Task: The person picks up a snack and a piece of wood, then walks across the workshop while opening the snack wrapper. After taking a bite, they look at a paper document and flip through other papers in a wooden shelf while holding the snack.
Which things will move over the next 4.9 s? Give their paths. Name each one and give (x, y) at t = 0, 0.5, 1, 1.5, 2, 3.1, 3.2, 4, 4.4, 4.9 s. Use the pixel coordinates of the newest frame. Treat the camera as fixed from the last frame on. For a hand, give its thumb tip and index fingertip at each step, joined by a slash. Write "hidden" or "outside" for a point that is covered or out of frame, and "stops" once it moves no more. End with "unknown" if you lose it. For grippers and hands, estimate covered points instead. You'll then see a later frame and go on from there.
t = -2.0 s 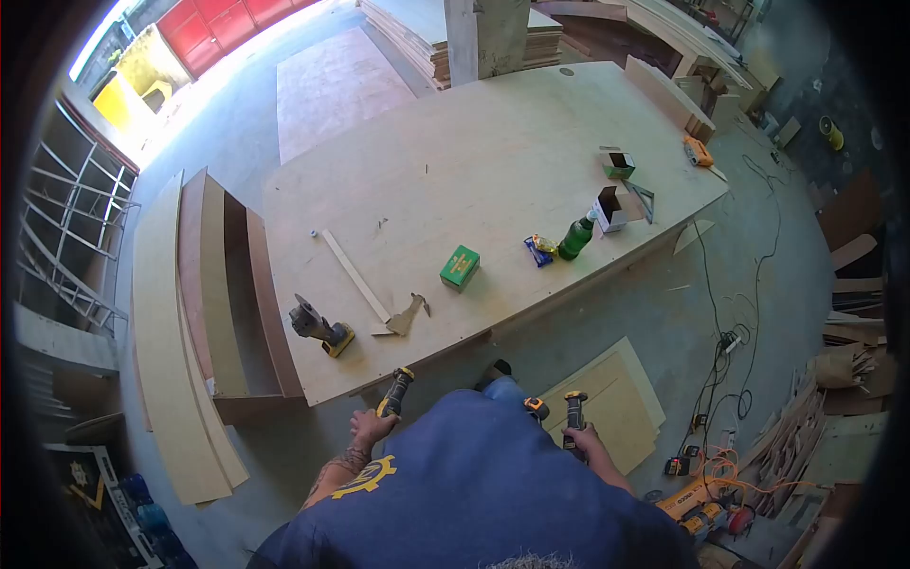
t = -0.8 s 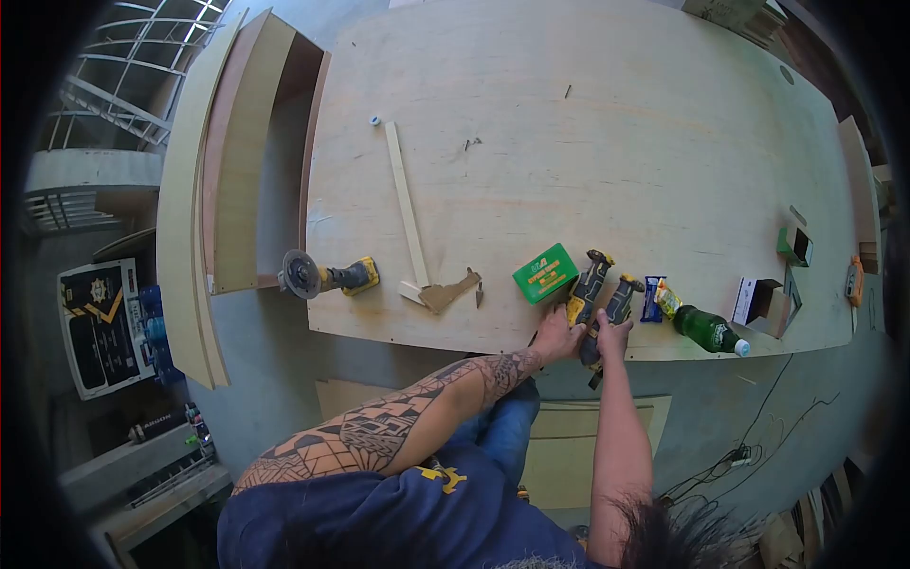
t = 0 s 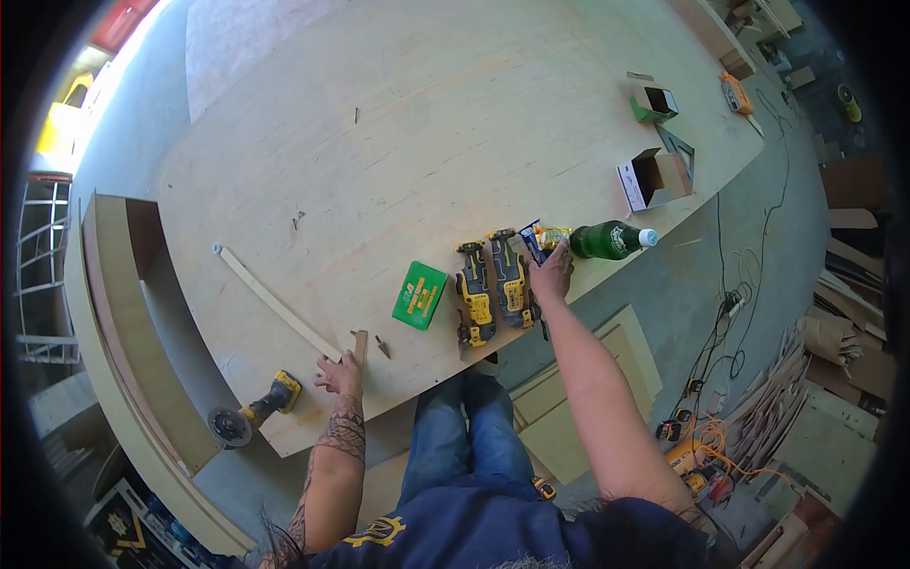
long thin wood strip: (279, 306) (278, 305) (287, 306) (453, 51) (745, 353) (821, 349) (826, 334) (799, 249) (830, 386) hidden
jagged brown plywood scrap: (358, 349) (346, 341) (344, 363) (460, 270) (702, 379) (808, 287) (820, 303) (819, 230) (831, 364) hidden
snack cake in blue wrapper: (535, 242) (534, 248) (554, 278) (620, 421) (713, 438) (811, 353) (817, 343) (765, 414) (754, 434) (767, 403)
left hand: (350, 352)/(319, 356) (339, 352)/(330, 363) (340, 349)/(341, 353) (478, 280)/(478, 268) (719, 390)/(721, 392) (813, 295)/(813, 297) (831, 316)/(827, 315) (812, 277)/(807, 275) (832, 378)/(824, 383) (768, 390)/(766, 402)
right hand: (536, 263)/(566, 239) (537, 265)/(555, 254) (568, 282)/(550, 288) (628, 438)/(620, 420) (731, 433)/(725, 431) (819, 344)/(813, 355) (825, 332)/(820, 343) (774, 406)/(768, 415) (766, 424)/(763, 428) (781, 399)/(775, 401)

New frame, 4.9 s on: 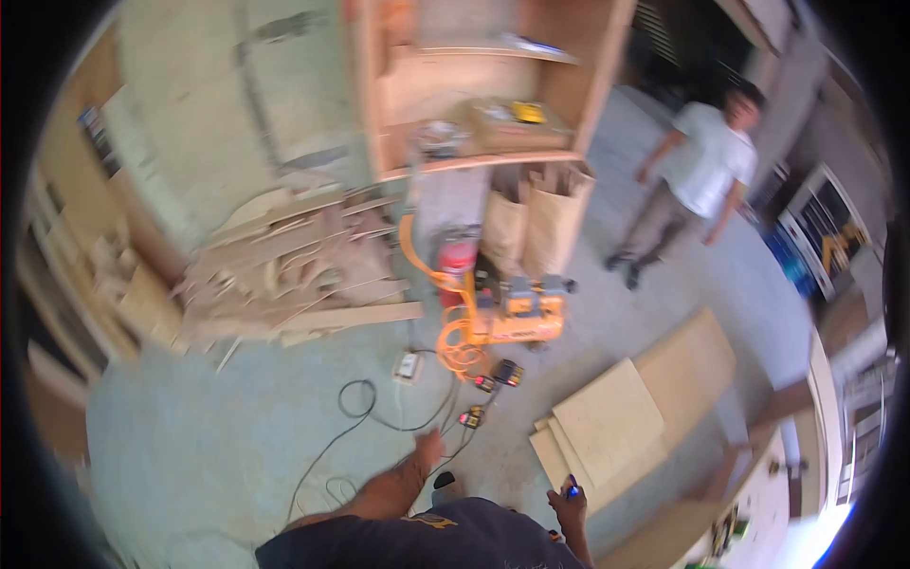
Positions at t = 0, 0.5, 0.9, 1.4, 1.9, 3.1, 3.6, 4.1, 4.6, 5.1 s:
snack cake in blue wrapper: (572, 489) (572, 512) (595, 541) (639, 529) (613, 543) (692, 533) (683, 502) (674, 516) (650, 567) outside
left hand: (447, 443)/(442, 420) (475, 425)/(468, 423) (593, 546)/(597, 534) (631, 516)/(631, 515) (619, 538)/(617, 535) (699, 529)/(697, 526) (703, 481)/(696, 484) (691, 505)/(685, 501) (650, 547)/(646, 545) outside
right hand: (553, 495)/(566, 494) (566, 520)/(567, 516) (592, 553)/(595, 546) (648, 536)/(647, 529) (618, 544)/(620, 541) (697, 534)/(698, 536) (702, 485)/(708, 484) (688, 502)/(689, 500) (664, 553)/(665, 552) outside

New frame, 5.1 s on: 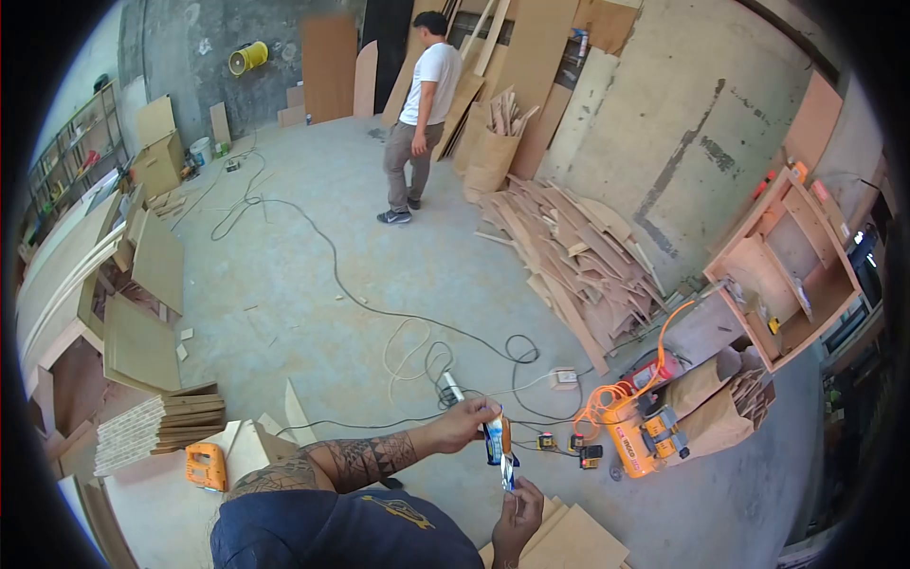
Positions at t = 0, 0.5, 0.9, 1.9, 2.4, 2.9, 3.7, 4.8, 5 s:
snack cake in blue wrapper: (500, 450) (468, 420) (476, 450) (458, 458) (446, 449) (460, 452) (455, 468) (464, 472) (463, 476)
left hand: (498, 408)/(500, 414) (458, 389)/(466, 393) (455, 431)/(462, 427) (426, 449)/(429, 443) (420, 441)/(430, 436) (436, 457)/(437, 458) (433, 452)/(437, 455) (448, 448)/(449, 451) (444, 453)/(446, 455)
right hand: (512, 495)/(518, 491) (468, 437)/(481, 421) (474, 461)/(485, 449) (459, 465)/(468, 457) (446, 457)/(456, 443) (450, 464)/(489, 449) (457, 489)/(497, 452) (482, 473)/(480, 468) (485, 475)/(481, 467)

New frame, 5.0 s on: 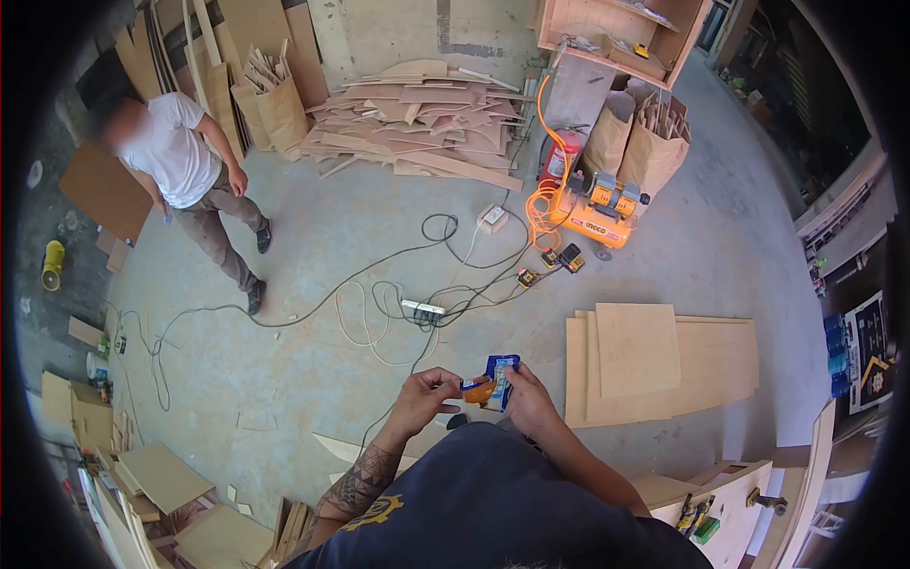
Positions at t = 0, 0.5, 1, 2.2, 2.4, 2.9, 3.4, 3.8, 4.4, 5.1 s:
snack cake in blue wrapper: (491, 385) (499, 384) (498, 390) (442, 400) (433, 392) (286, 399) (213, 416) (136, 364) (77, 306) (62, 358)
left hand: (457, 385)/(461, 384) (468, 384)/(472, 388) (477, 388)/(479, 390) (418, 416)/(417, 410) (412, 409)/(413, 397) (266, 419)/(264, 401) (202, 435)/(199, 420) (140, 387)/(132, 376) (79, 307)/(78, 307) (71, 368)/(64, 365)
right hand: (506, 368)/(496, 364) (523, 362)/(507, 363) (511, 371)/(486, 376) (454, 388)/(435, 391) (440, 370)/(419, 379) (286, 367)/(281, 391) (212, 394)/(213, 408) (126, 357)/(132, 370) (66, 285)/(68, 283) (52, 346)/(59, 357)

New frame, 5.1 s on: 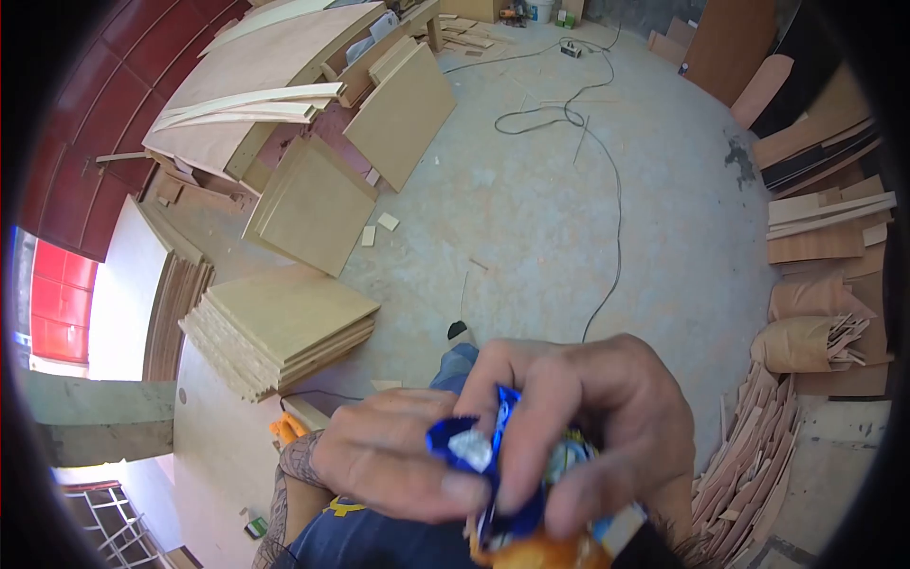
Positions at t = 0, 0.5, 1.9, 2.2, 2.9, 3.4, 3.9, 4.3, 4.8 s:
snack cake in blue wrapper: (526, 498) (460, 204) (478, 54) (487, 18) outside outside outside outside outside
printed paper sheet with furniture drawings: (384, 27) (384, 27) (384, 27) (384, 27) (384, 27) (385, 26) outside outside outside
left hand: (477, 501)/(484, 481) (428, 212)/(442, 195) (424, 45)/(424, 54) (438, 26)/(438, 33) (400, 49)/(396, 53) (375, 40)/(368, 40) outside outside outside
right hand: (599, 556)/(524, 519) (480, 177)/(470, 183) (487, 45)/(480, 51) (498, 10)/(491, 15) outside outside outside outside outside

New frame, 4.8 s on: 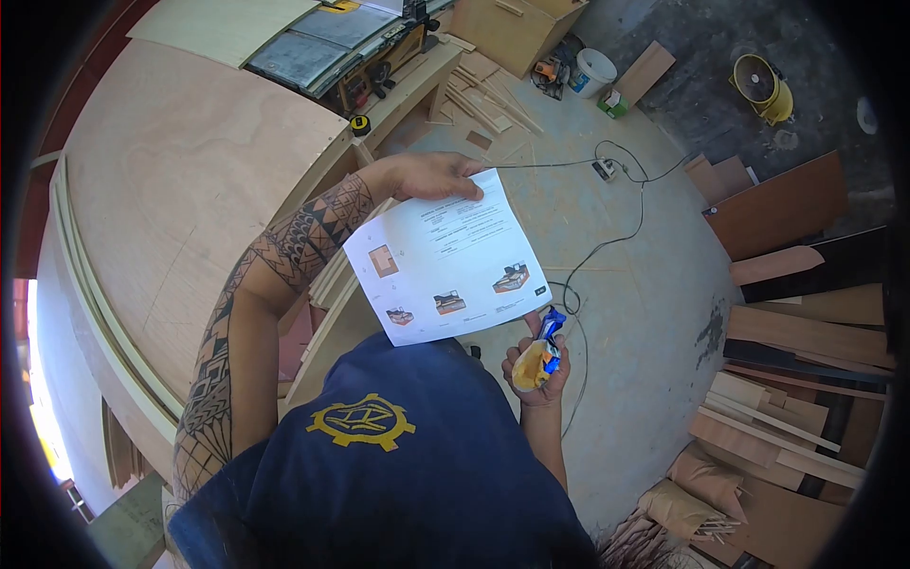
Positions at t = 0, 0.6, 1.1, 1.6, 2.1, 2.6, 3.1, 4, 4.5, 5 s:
snack cake in blue wrapper: (539, 356) (528, 358) (538, 346) (557, 331) (573, 340) stops
printed paper sheet with furniture drawings: (448, 262) (451, 260) (464, 270) (472, 245) (470, 244) (472, 238) (475, 234) stops
left hand: (483, 196)/(489, 197) (488, 205)/(495, 200) (406, 254)/(413, 242) (403, 231)/(417, 218) (408, 223)/(419, 204) (406, 190)/(420, 187) (411, 187)/(424, 184) (410, 180)/(423, 176) unknown
right hand: (567, 341)/(523, 309) (540, 335)/(510, 316) (552, 332)/(529, 307) (565, 323)/(547, 284) (582, 328)/(558, 291) (583, 325)/(561, 288) (587, 321)/(564, 285) stops

